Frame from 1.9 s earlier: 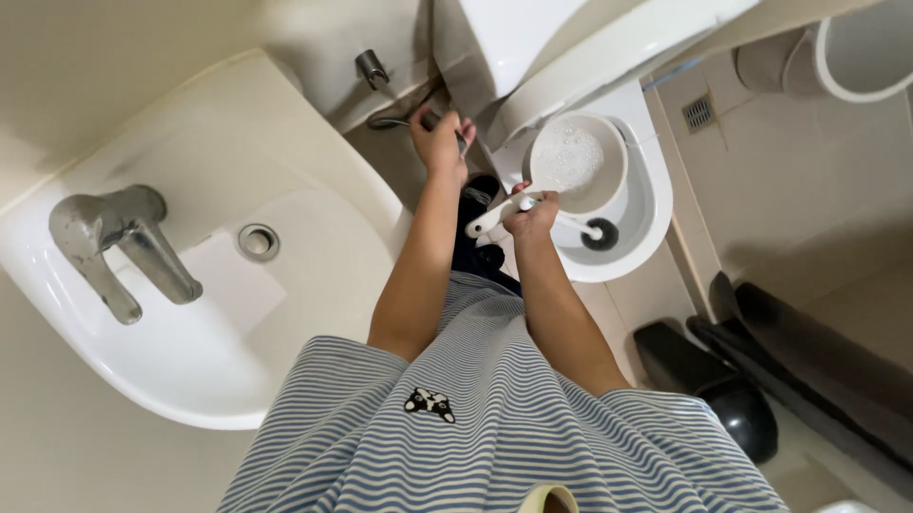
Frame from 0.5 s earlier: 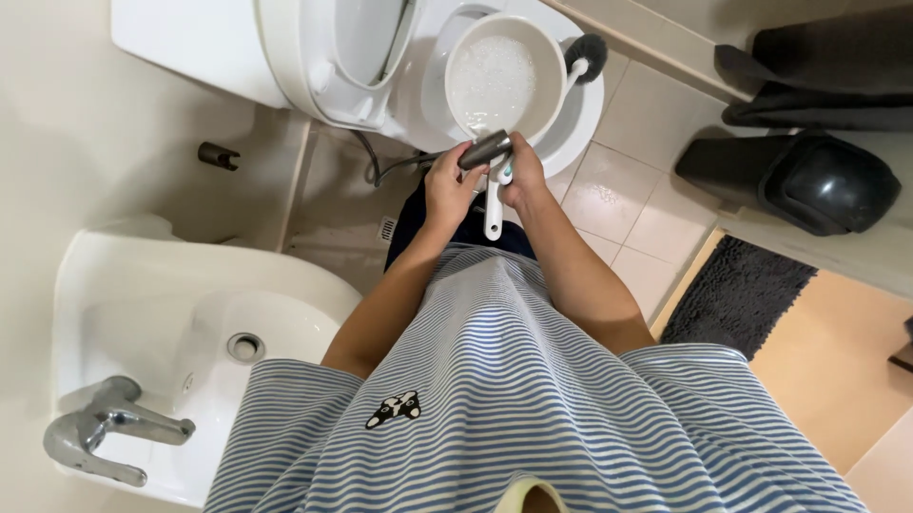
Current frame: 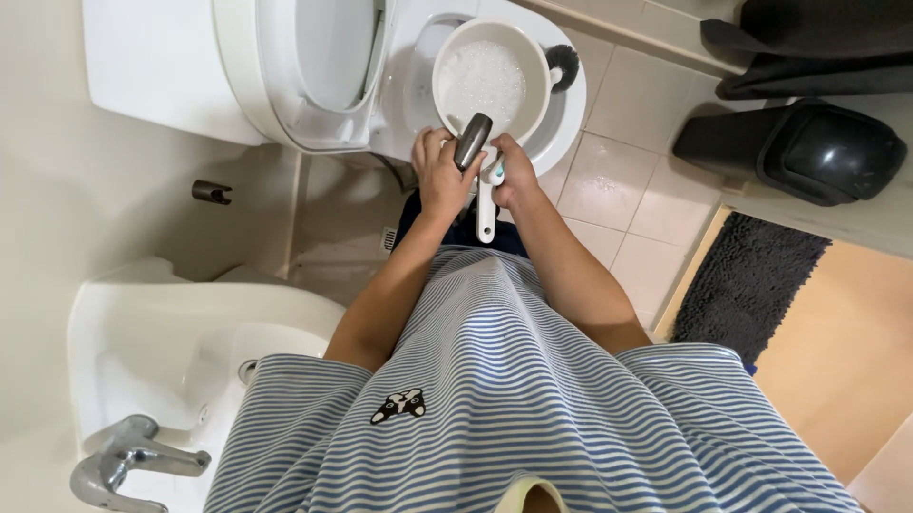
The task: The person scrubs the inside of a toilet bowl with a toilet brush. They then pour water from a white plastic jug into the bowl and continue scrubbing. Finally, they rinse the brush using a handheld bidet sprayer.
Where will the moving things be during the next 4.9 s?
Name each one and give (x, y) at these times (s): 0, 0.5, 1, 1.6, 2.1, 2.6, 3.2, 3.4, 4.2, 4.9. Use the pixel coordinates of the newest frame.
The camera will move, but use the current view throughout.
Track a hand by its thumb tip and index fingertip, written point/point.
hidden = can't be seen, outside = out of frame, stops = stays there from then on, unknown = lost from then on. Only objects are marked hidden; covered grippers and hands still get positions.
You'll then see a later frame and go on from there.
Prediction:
white plastic dipper jug: (491, 83) (467, 110) (461, 129) (461, 131) (460, 131) (460, 129) (476, 105) (485, 101) (489, 99) (474, 104)
white toilet brush with black bristles: (551, 83) (534, 113) (525, 120) (526, 121) (525, 120) (526, 119) (553, 102) (562, 101) (569, 89) (550, 99)
metal handheld bidet sprayer: (471, 143) (452, 143) (443, 148) (451, 149) (448, 151) (455, 155) (462, 136) (467, 140) (474, 186) (479, 177)
left hand: (487, 158)/(463, 145) (458, 166)/(435, 146) (439, 163)/(424, 150) (452, 169)/(436, 156) (438, 158)/(434, 158) (448, 168)/(442, 163) (479, 151)/(459, 131) (482, 157)/(475, 119) (500, 162)/(497, 173) (507, 117)/(498, 148)
right hand: (493, 138)/(486, 143) (480, 154)/(474, 161) (473, 176)/(469, 183) (475, 177)/(469, 182) (473, 177)/(469, 184) (475, 177)/(469, 182) (490, 159)/(484, 163) (497, 157)/(491, 159) (506, 153)/(502, 154) (494, 156)/(489, 169)

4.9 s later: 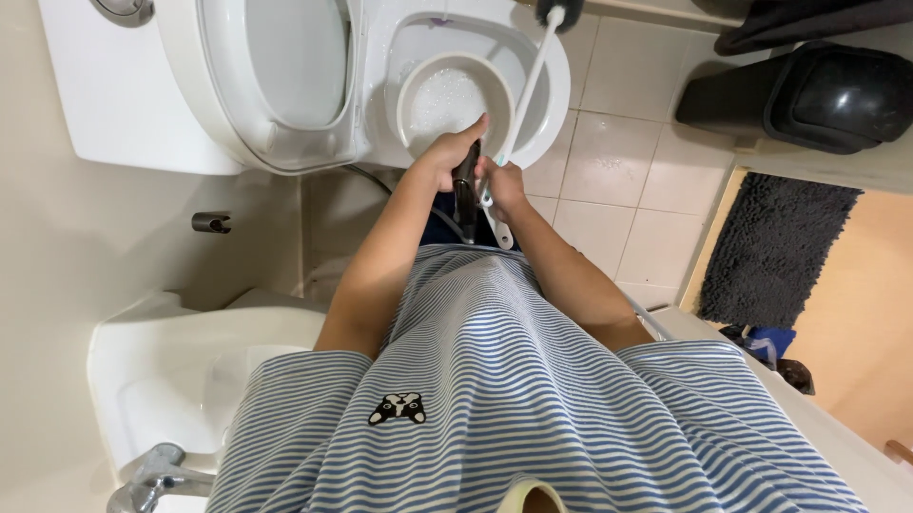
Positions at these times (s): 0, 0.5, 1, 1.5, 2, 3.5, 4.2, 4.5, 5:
white plastic dipper jug: (454, 105) (440, 113) (445, 108) (433, 117) (467, 88) (492, 63) (489, 66) (487, 71) (488, 78)
white toilet brush with black bristles: (529, 90) (510, 103) (512, 103) (512, 112) (545, 103) (587, 71) (586, 73) stops
metal handheld bidet sprayer: (466, 178) (516, 166) (501, 182) (480, 205) (491, 181) (505, 91) (505, 89) (503, 95) (496, 95)
left hand: (486, 115)/(482, 147) (501, 107)/(487, 109) (486, 138)/(488, 153) (441, 159)/(466, 188) (512, 203)/(474, 155) (504, 109)/(494, 108) (507, 109)/(497, 110) (499, 116)/(490, 116) (493, 116)/(484, 110)
right hand: (481, 155)/(478, 168) (491, 143)/(458, 160) (463, 156)/(448, 170) (443, 177)/(443, 182) (475, 144)/(471, 159) (502, 127)/(496, 132) (501, 131)/(494, 136) (499, 137)/(494, 139) (501, 142)/(496, 146)

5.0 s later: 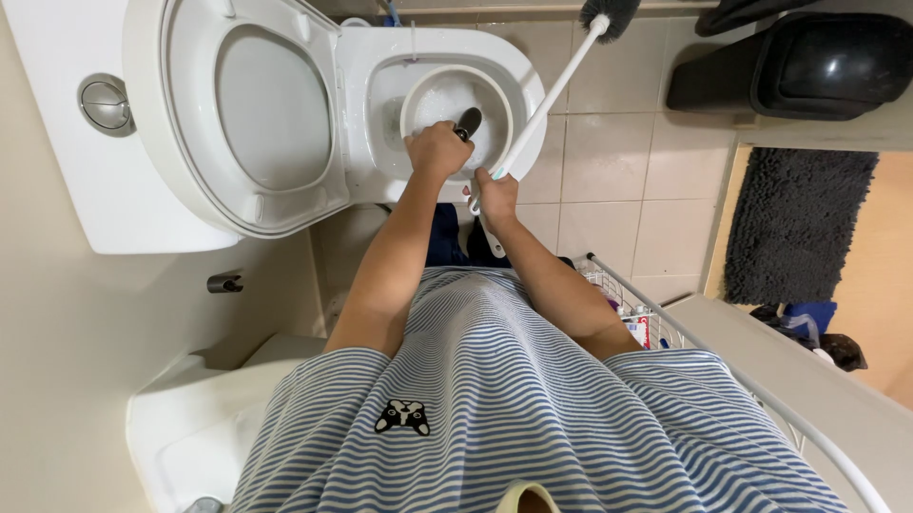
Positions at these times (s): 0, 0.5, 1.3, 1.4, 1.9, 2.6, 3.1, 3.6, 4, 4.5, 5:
white plastic dipper jug: (455, 113) (454, 110) (454, 113) (453, 112) (455, 112) (454, 119) (452, 121) (446, 127) (437, 130) (420, 136) (398, 153)
white toilet brush with black bristles: (549, 100) (547, 99) (546, 102) (545, 103) (549, 101) (548, 102) (547, 101) (537, 102) (528, 101) (507, 105) (478, 115)
metal handheld bidet sprayer: (465, 127) (464, 128) (467, 135) (466, 135) (465, 135) (458, 141) (452, 146) (444, 153) (432, 156) (402, 173) (290, 247)
left hand: (465, 148)/(457, 142) (463, 150)/(454, 144) (463, 152)/(456, 150) (464, 151)/(456, 150) (466, 153)/(456, 153) (460, 157)/(452, 157) (461, 164)/(447, 160) (454, 170)/(442, 167) (444, 173)/(432, 169) (423, 183)/(413, 179) (336, 233)/(315, 231)
right hand: (477, 170)/(474, 174) (474, 171)/(472, 174) (476, 170)/(473, 171) (475, 171)/(472, 173) (476, 171)/(474, 172) (476, 173)/(474, 177) (474, 173)/(473, 178) (468, 176)/(464, 180) (461, 177)/(457, 179) (447, 181)/(446, 181) (429, 186)/(429, 191)

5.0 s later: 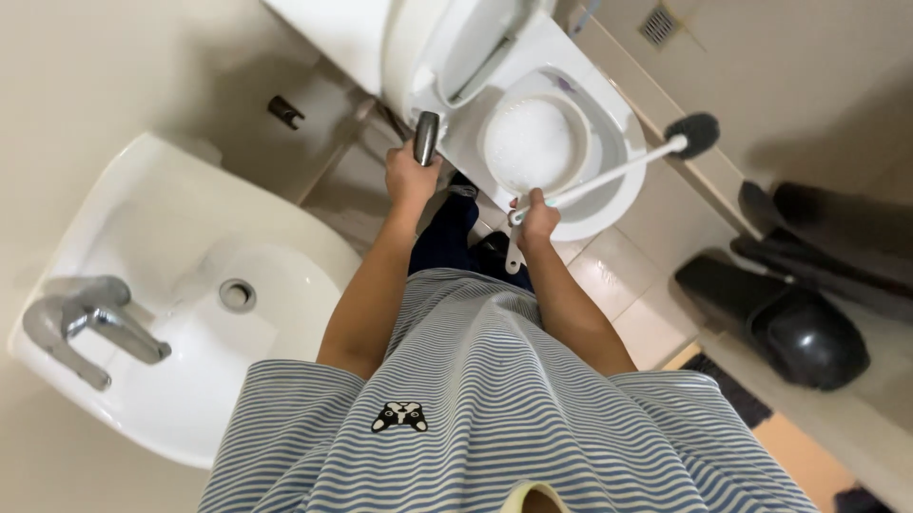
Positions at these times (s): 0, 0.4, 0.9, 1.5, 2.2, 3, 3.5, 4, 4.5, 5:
white plastic dipper jug: (534, 145) (523, 139) (495, 130) (490, 129) (490, 132) (532, 151) (555, 168) (564, 172) (573, 164) (584, 155)
white toilet brush with black bristles: (618, 172) (601, 167) (566, 162) (560, 157) (561, 159) (615, 185) (627, 202) (609, 241) (609, 235) (608, 227)
metal handheld bidet sprayer: (425, 140) (338, 134) (260, 118) (289, 115) (265, 107) stops
left hand: (440, 160)/(422, 143) (367, 145)/(350, 137) (295, 119)/(278, 120) (312, 123)/(286, 111) (298, 117)/(267, 114) (522, 193)/(523, 205) (532, 204)/(530, 214) (539, 196)/(527, 208) (552, 184)/(535, 186) (560, 178)/(542, 181)
right hand: (533, 189)/(527, 192) (524, 183)/(515, 188) (493, 172)/(484, 181) (490, 174)/(481, 181) (490, 176)/(482, 183) (527, 198)/(521, 202) (542, 226)/(538, 222) (584, 294)/(586, 304) (594, 284)/(584, 300) (594, 272)/(584, 286)

